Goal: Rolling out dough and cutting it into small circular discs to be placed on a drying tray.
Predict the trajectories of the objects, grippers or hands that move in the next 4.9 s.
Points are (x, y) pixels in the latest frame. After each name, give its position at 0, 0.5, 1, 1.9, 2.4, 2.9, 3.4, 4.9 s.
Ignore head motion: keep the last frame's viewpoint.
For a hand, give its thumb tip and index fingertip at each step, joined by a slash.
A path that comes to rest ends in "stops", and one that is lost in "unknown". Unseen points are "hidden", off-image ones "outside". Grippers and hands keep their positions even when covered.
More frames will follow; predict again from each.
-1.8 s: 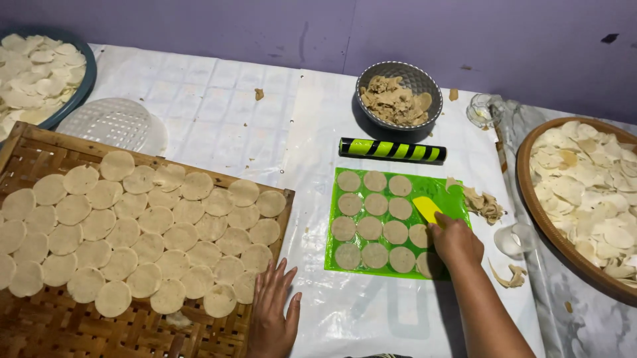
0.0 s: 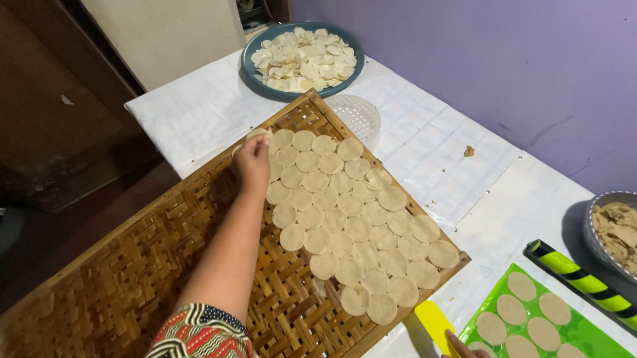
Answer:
yellow plastic scraper: hidden hidden (458, 327) outside outside outside (451, 354) outside
round beige dough disc: (264, 139) (287, 120) (283, 126) stops
round beige dough disc: (571, 352) (571, 352) (571, 352) (571, 352) (565, 357) (423, 324) (320, 172) (330, 141)
left hand: (266, 143)/(265, 136) (279, 120)/(281, 113) (288, 133)/(268, 110) outside/(424, 342) outside/(429, 340) (413, 327)/(412, 319) (323, 176)/(322, 167) (428, 354)/(438, 333)

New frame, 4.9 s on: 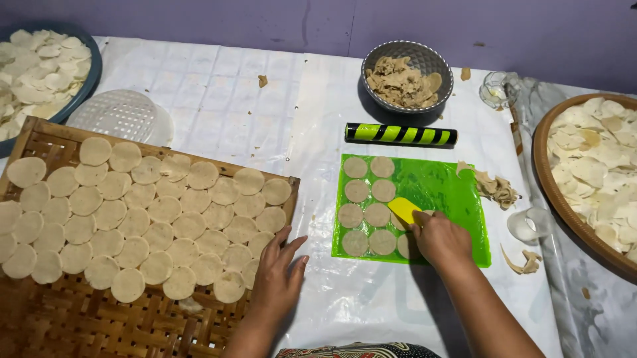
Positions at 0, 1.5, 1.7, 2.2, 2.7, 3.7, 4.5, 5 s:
yellow plastic scraper: (405, 211) (342, 228) (353, 229) (359, 228) (379, 205) (355, 196) (334, 205) (347, 201)
round beige dough disc: (383, 190) (99, 184) (59, 161) (83, 150) (61, 148) stops
round beige dough disc: (382, 166) (382, 166) (382, 166) (382, 166) (382, 166) (334, 181) (45, 162) (52, 130)
left hand: (305, 262)/(305, 240) (98, 190)/(93, 179) (58, 163)/(50, 156) (66, 152)/(64, 147) (162, 186)/(154, 170) (276, 214)/(294, 218) (43, 158)/(39, 152) (36, 132)/(36, 125)
right hand: (415, 226)/(417, 219) (359, 249)/(356, 229) (363, 245)/(361, 225) (364, 241)/(364, 222) (390, 227)/(394, 210) (366, 218)/(365, 197) (346, 226)/(346, 209) (337, 215)/(336, 196)

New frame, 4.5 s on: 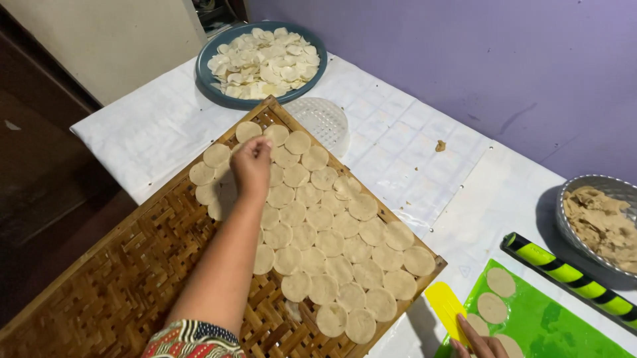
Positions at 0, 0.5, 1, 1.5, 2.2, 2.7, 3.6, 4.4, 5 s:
yellow plastic scraper: (447, 308) (462, 312) (455, 325) outside outside outside outside outside outside
round beige dough disc: (267, 149) (264, 119) (277, 133) stops
round beige dough disc: outside outside outside outside outside outside (333, 334) (317, 330) (317, 330)
left hand: (268, 146)/(268, 140) (254, 116)/(257, 111) (313, 179)/(302, 149) outside outside outside (332, 342)/(329, 331) (311, 324)/(297, 304) outside
right hand: (452, 339)/(460, 321) (444, 319)/(452, 299) outside/(467, 339) outside outside outside outside outside outside

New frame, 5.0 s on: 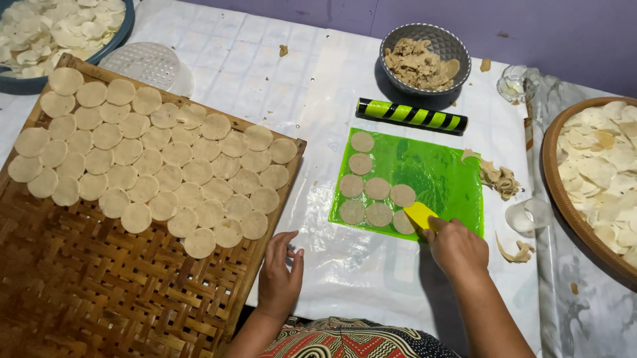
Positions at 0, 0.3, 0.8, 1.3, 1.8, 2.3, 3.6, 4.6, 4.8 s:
yellow plastic scraper: (421, 216) (414, 203) (333, 239) (318, 240) (328, 233) (385, 181) (296, 237) (328, 221) (369, 178)
round beige dough disc: (402, 195) (400, 188) (314, 226) (207, 241) (180, 244) stops
round beige dough disc: (360, 163) (360, 163) (360, 163) (360, 163) (360, 163) (360, 163) (256, 227) (153, 238) (146, 236)
left hand: (300, 254)/(296, 234) (307, 243)/(310, 230) (301, 231)/(304, 226) (194, 250)/(193, 247) (161, 253)/(155, 241) (245, 247)/(232, 232) (247, 235)/(246, 230) (147, 243)/(138, 233) (144, 244)/(122, 238)
right hand: (429, 233)/(432, 225) (418, 225)/(424, 211) (350, 260)/(346, 237) (333, 262)/(331, 240) (342, 256)/(341, 235) (391, 195)/(395, 185) (313, 258)/(310, 237) (340, 244)/(340, 223) (376, 200)/(380, 185)

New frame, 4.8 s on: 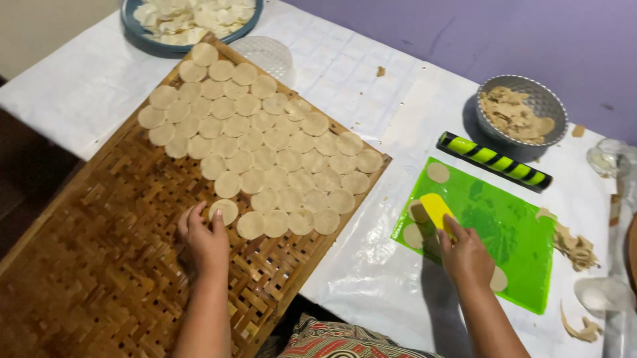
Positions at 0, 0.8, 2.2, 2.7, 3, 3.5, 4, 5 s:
yellow plastic scraper: (437, 211) (443, 181) (318, 229) (348, 231) (356, 234) (357, 230) (364, 237) (437, 238)
round beige dough disc: (223, 212) (223, 212) (223, 212) (223, 212) (223, 212) (219, 210) (216, 205) (237, 195)
round beige dough disc: (438, 172) (433, 162) (244, 215) (191, 166) (181, 163) stops
left hand: (219, 215)/(204, 204) (320, 230)/(319, 216) (242, 215)/(242, 210) (180, 168)/(182, 164) (168, 164)/(166, 155) (213, 210)/(206, 211) (214, 200)/(201, 183) (261, 208)/(254, 194)
right hand: (440, 234)/(446, 221) (440, 197)/(449, 184) (335, 249)/(333, 231) (360, 254)/(361, 236) (366, 256)/(367, 237) (368, 256)/(369, 235) (374, 261)/(375, 241) (443, 262)/(450, 247)

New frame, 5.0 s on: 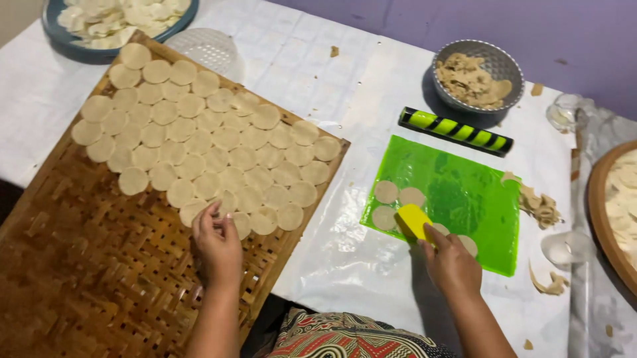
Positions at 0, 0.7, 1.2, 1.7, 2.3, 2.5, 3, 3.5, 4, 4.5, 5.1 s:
yellow plastic scraper: (415, 221) (427, 211) (362, 244) (341, 243) (410, 211) (408, 211) (397, 193) (332, 243) (338, 240) (392, 230) (494, 269)
round beige dough disc: (412, 197) (414, 196) (341, 238) (291, 238) (282, 238) stops
round beige dough disc: (386, 192) (386, 192) (386, 192) (386, 192) (386, 192) (386, 192) (380, 178) (311, 240) (259, 241) stops
left hand: (229, 217)/(219, 204) (339, 241)/(341, 228) (336, 235)/(340, 233) (288, 240)/(283, 235) (275, 238)/(264, 227) (279, 237)/(273, 225) (308, 232)/(312, 224) (307, 238)/(306, 236) (252, 241)/(250, 239) (267, 237)/(260, 223) (347, 250)/(348, 238)
right hand: (423, 244)/(429, 228) (430, 227)/(436, 216) (378, 262)/(369, 242) (357, 263)/(355, 243) (418, 230)/(420, 216) (418, 226)/(417, 217) (405, 215)/(406, 197) (351, 261)/(343, 241) (354, 260)/(352, 241) (405, 255)/(405, 236) (504, 292)/(508, 279)

